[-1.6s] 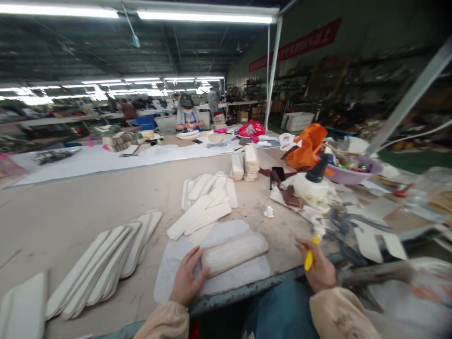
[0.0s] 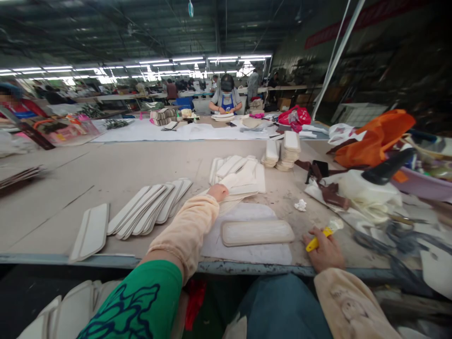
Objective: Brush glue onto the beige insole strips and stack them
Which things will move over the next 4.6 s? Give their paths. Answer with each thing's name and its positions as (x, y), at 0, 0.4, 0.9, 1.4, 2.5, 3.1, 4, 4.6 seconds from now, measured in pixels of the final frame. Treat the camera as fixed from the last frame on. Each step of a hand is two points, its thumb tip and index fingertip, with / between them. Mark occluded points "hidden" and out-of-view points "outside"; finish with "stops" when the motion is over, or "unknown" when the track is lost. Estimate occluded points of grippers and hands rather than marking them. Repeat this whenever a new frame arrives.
yellow glue brush: (321, 237) (332, 237) (309, 205) (311, 213) (293, 220) (293, 222) (287, 228) (299, 222)
beige insole strip: (257, 232) (257, 232) (257, 232) (257, 232) (257, 232) (257, 232) (256, 232) (268, 228)
white insole strip: hidden hidden (259, 215) (261, 220) (256, 232) (255, 232) (252, 231) (262, 226)
left hand: (228, 193)/(227, 196) (220, 173)/(221, 173) (254, 205)/(254, 208) (242, 219)/(243, 216) (225, 231)/(226, 227) (225, 230)/(226, 225) (224, 228)/(226, 225) (238, 216)/(235, 214)
right hand: (303, 238)/(307, 233) (313, 233)/(317, 227) (287, 205)/(298, 202) (291, 212)/(302, 212) (282, 226)/(285, 222) (285, 226)/(285, 223) (279, 237)/(278, 228) (284, 228)/(289, 220)

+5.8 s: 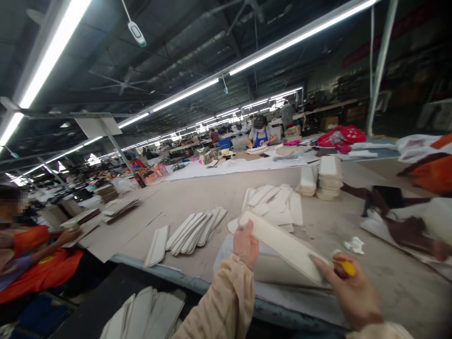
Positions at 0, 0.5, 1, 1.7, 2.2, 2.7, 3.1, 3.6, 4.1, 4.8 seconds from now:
yellow glue brush: (345, 266) (339, 266) (339, 268) (336, 270) (339, 268) (343, 265) (346, 263) (359, 267) (310, 267) (295, 261)
beige insole strip: (286, 248) (281, 247) (282, 250) (277, 252) (269, 261) (174, 237) (174, 236) (171, 242) stops
white insole strip: (286, 246) (281, 245) (281, 249) (276, 251) (267, 260) (174, 237) (174, 235) (171, 241) stops
left hand: (255, 219)/(252, 217) (254, 220)/(252, 221) (253, 223)/(250, 222) (260, 232)/(257, 231) (254, 247)/(256, 242) (180, 229)/(179, 228) (181, 222)/(175, 224) (264, 286)/(262, 253) (264, 284)/(261, 250) (265, 283)/(260, 245)
right hand: (318, 258)/(332, 259) (314, 259)/(329, 260) (313, 261)/(325, 264) (310, 262)/(324, 267) unknown

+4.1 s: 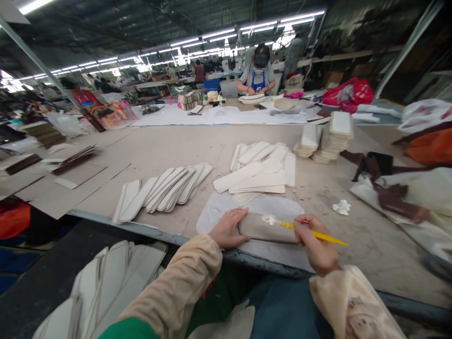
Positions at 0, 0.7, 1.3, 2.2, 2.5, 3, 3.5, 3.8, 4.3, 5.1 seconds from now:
yellow glue brush: (305, 231) (287, 222) (351, 231) (308, 233) (358, 238) (287, 228) (290, 230) (305, 230) (297, 227) (304, 241)
right hand: (294, 221)/(293, 223) (278, 218)/(280, 221) (338, 226)/(337, 229) (298, 228)/(300, 231) (345, 232)/(346, 235) (278, 224)/(279, 225) (279, 226)/(280, 227) (292, 226)/(294, 228) (288, 224)/(288, 225) (298, 237)/(296, 239)

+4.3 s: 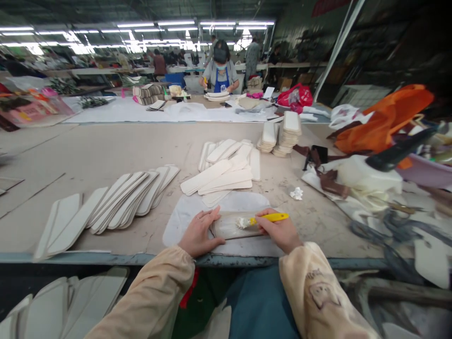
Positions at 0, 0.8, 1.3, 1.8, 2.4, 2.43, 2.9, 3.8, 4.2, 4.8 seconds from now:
yellow glue brush: (263, 219) (270, 232) (309, 216) (321, 216) (329, 215) (328, 215) (337, 213) (300, 213) (297, 215) (290, 214)
white insole strip: (206, 177) (206, 177) (206, 177) (206, 177) (207, 176) (207, 176) (208, 174) (254, 217) (254, 219) (250, 222)
left hand: (225, 242)/(221, 207) (224, 241)/(221, 208) (223, 242)/(222, 212) (222, 241)/(220, 211) (191, 185)/(192, 180) (191, 186)/(192, 180) (195, 178)/(195, 178) (227, 221)/(223, 215) (227, 222)/(222, 218) (226, 221)/(222, 218)
right hand: (256, 218)/(256, 219) (265, 229)/(263, 231) (298, 212)/(297, 214) (308, 211)/(305, 210) (317, 205)/(314, 206) (317, 205)/(313, 206) (330, 203)/(323, 198) (280, 212)/(292, 210) (278, 213)/(289, 212) (282, 217)/(284, 213)

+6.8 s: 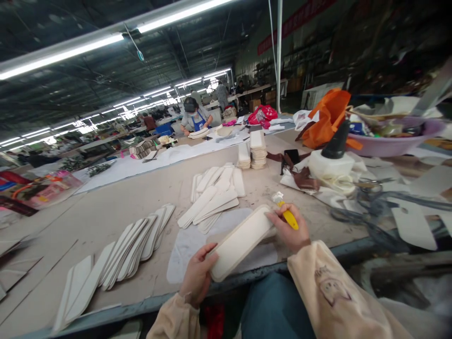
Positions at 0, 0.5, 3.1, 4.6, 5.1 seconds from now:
yellow glue brush: (287, 214) (285, 214) (293, 209) hidden (368, 183)
beige insole strip: (242, 244) (247, 253) hidden hidden hidden
white insole strip: (242, 242) (248, 250) hidden hidden hidden
left hand: (218, 253)/(216, 246) (228, 271)/(225, 258) unknown
right hand: (269, 214)/(280, 214) (269, 216)/(279, 214) (287, 204)/(282, 204) unknown

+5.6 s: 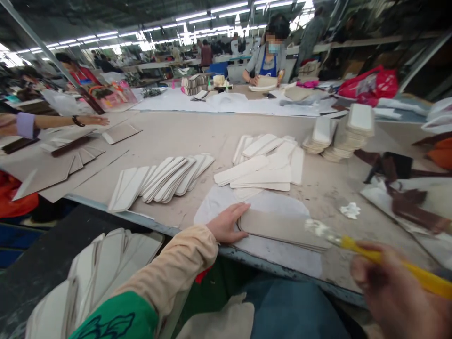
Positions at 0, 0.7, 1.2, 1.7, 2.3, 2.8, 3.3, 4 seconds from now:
yellow glue brush: (374, 257) (272, 218) (331, 231) (370, 242) (277, 224) (331, 236) (344, 234) (340, 232)
right hand: (360, 244)/(340, 242) (267, 210)/(262, 216) (321, 220)/(314, 225) (356, 229)/(345, 231) (270, 216)/(265, 221) (320, 225)/(311, 230) (337, 224)/(325, 226) (330, 222)/(321, 225)

